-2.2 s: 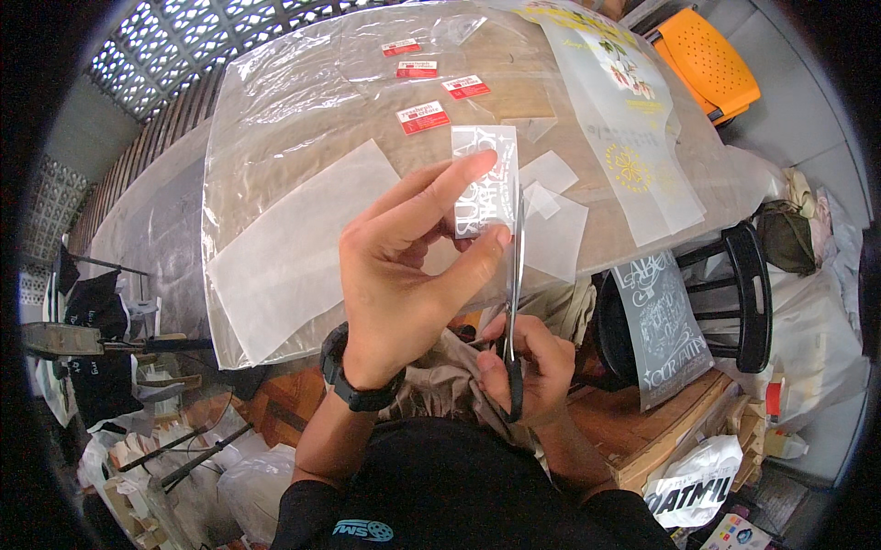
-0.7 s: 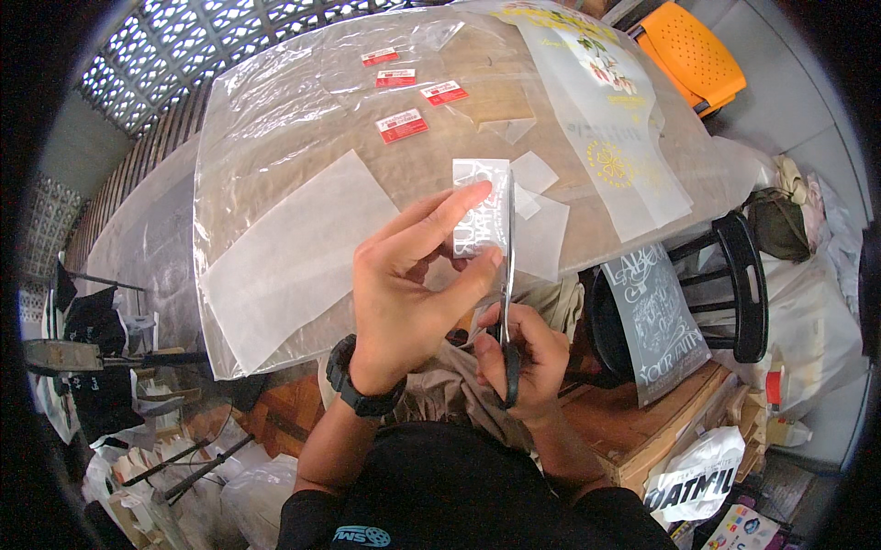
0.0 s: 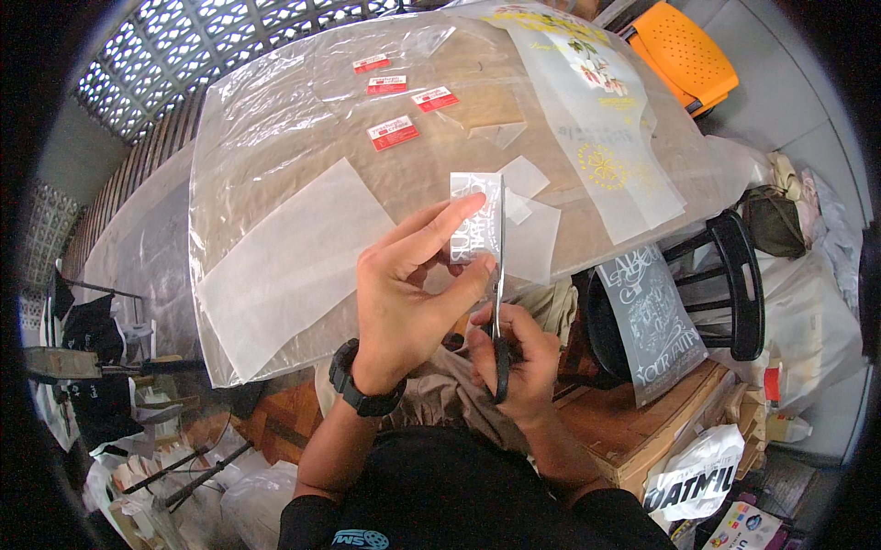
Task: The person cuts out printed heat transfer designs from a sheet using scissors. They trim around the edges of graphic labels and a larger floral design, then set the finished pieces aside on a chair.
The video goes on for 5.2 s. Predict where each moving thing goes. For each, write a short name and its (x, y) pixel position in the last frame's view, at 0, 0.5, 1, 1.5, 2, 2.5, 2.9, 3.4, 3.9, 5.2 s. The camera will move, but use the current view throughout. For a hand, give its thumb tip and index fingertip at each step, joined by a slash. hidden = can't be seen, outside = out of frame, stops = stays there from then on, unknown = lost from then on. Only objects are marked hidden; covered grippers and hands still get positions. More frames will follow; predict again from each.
black-handled scissors: (498, 300) (511, 290) (554, 256) (558, 196) (572, 188) stops
small transfer label with white lettering: (475, 217) (469, 218) (427, 273) (416, 284) (461, 330) (664, 326) hidden hidden hidden hidden
long blank translucent film strip: (293, 265) (293, 265) (293, 265) (293, 265) (293, 265) (293, 265) (293, 265) (307, 252) (265, 232) (251, 467)
bunch of small translucent film scraps: (527, 220) (527, 220) (527, 220) (527, 220) (527, 220) (527, 220) (527, 220) (495, 198) (502, 253) (269, 475)
left hand: (485, 264)/(478, 195) (484, 260)/(471, 195) (444, 259)/(444, 236) (435, 288)/(433, 275) (476, 331)/(481, 321) (503, 307)/(513, 274) (411, 316)/(425, 291) (307, 316)/(250, 243) (258, 300)/(244, 279) (241, 479)/(232, 447)
right hand: (473, 330)/(478, 318) (482, 320)/(484, 310) (517, 289)/(555, 241) (569, 189)/(570, 176) (491, 335)/(491, 311) (675, 331)/(670, 330) (647, 342)/(642, 339) (458, 274)/(484, 191) (517, 294)/(497, 278) (248, 467)/(234, 462)

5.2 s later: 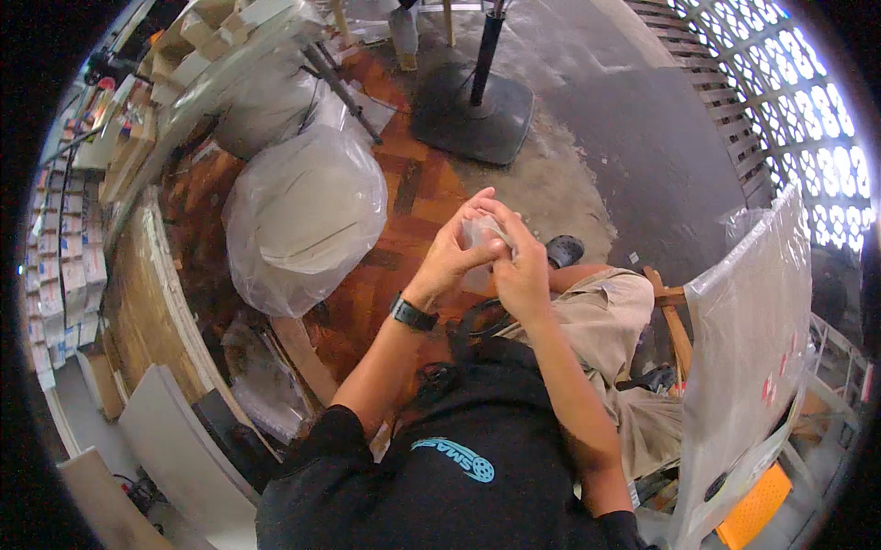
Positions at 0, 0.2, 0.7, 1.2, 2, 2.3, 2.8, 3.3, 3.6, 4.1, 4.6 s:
long blank translucent film strip: (479, 234) (453, 237) (299, 227) hidden hidden hidden hidden hidden hidden hidden hidden
bunch of small translucent film scraps: (482, 268) (457, 276) (454, 251) hidden hidden hidden hidden hidden hidden hidden hidden
floral transfer sheet with yellow lettering: (740, 478) (740, 478) (740, 478) (740, 478) (757, 473) (767, 510) (728, 472) (732, 465) (734, 451) (728, 477) (709, 501)
folded white cloth: hidden hidden hidden hidden hidden (757, 524) (757, 524) (767, 439) (773, 441) outside outside
left hand: (483, 235)/(491, 196) (472, 234)/(476, 221) (281, 218)/(275, 223) (383, 215)/(387, 214) (749, 132)/(748, 116) (776, 414)/(821, 410) (696, 448)/(701, 462) (698, 450)/(708, 456) (684, 464)/(692, 471) (699, 453)/(703, 460) (724, 454)/(725, 447)
right hand: (488, 236)/(483, 206) (471, 237)/(482, 190) (469, 219)/(454, 205) (469, 226)/(477, 203) (753, 451)/(756, 456) (738, 510)/(751, 503) (696, 522)/(694, 519) (755, 462)/(744, 464) (771, 471)/(766, 474) outside outside

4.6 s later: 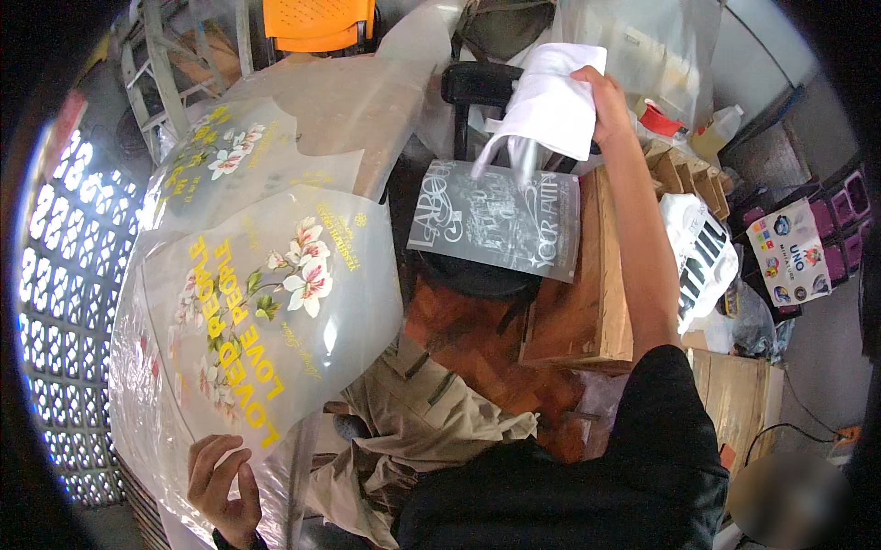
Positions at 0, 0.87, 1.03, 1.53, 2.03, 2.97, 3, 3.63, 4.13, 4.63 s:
black-handled scissors: (243, 312) (243, 312) (243, 312) (243, 312) (230, 319) (261, 370) (258, 384) outside outside (300, 544)
floral transfer sheet with yellow lettering: (268, 309) (263, 318) (254, 317) (96, 270) (120, 520) (216, 538) (216, 540) outside hidden hidden
folded white cloth: (553, 103) (473, 234) stops
left hand: (244, 464)/(241, 458) (281, 473)/(243, 444) (264, 463)/(244, 444) unknown
right hand: (571, 76)/(568, 71) (415, 160)/(411, 158) (354, 158)/(350, 151) (345, 66)/(343, 69) (262, 280)/(249, 263) (321, 323)/(292, 310) (320, 339)/(287, 323) outside/(342, 540) outside/(323, 529) outside/(324, 526)

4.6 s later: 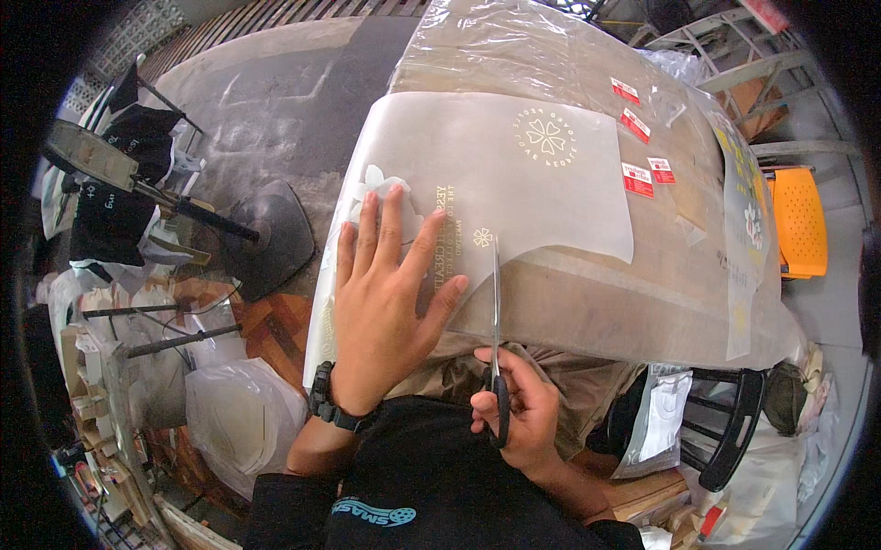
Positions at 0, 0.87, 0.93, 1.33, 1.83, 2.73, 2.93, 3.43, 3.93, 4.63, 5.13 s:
black-handled scissors: (496, 351) (493, 354) (490, 353) (490, 352) (487, 338) (466, 257) (440, 210) (519, 70) (672, 367) (687, 367) (571, 387)
floral transfer sheet with yellow lettering: hidden (412, 199) (409, 200) (411, 198) (411, 197) (408, 192) (407, 189) (417, 191) (430, 216) (469, 168) (471, 216)
film piece with round yellow logo: hidden hidden hidden hidden hidden hidden hidden (568, 174) (659, 286) (713, 307) (713, 307)
right hand: (464, 397)/(479, 352) (461, 399)/(481, 354) (460, 399)/(481, 353) (467, 398)/(502, 340) (471, 379)/(503, 325) (473, 292)/(499, 260) (473, 251)/(497, 233) (521, 162)/(553, 114) (649, 373)/(657, 328) (623, 387)/(642, 353) (535, 429)/(520, 393)

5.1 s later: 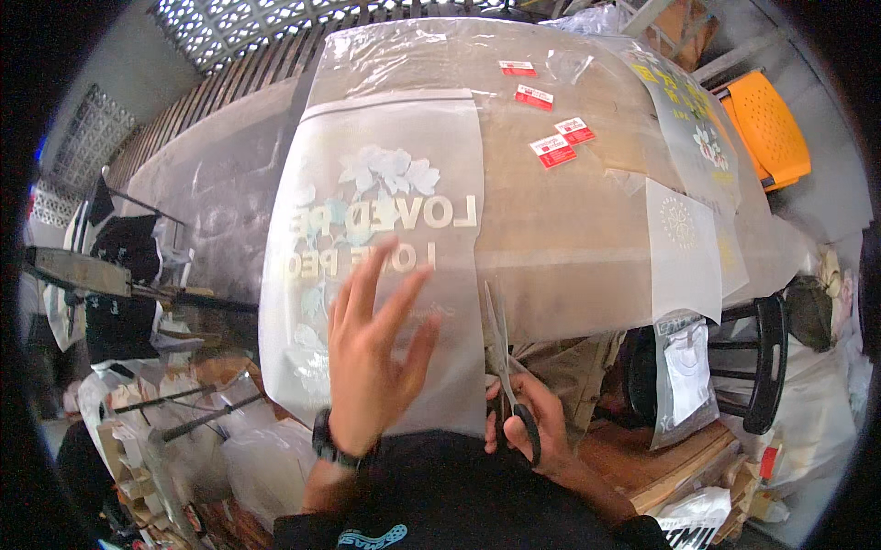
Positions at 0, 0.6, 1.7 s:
left hand: (436, 321)/(422, 269) (468, 317)/(462, 267) (476, 325)/(463, 271)
right hand: (498, 425)/(490, 393) (488, 406)/(507, 354) (487, 406)/(514, 359)

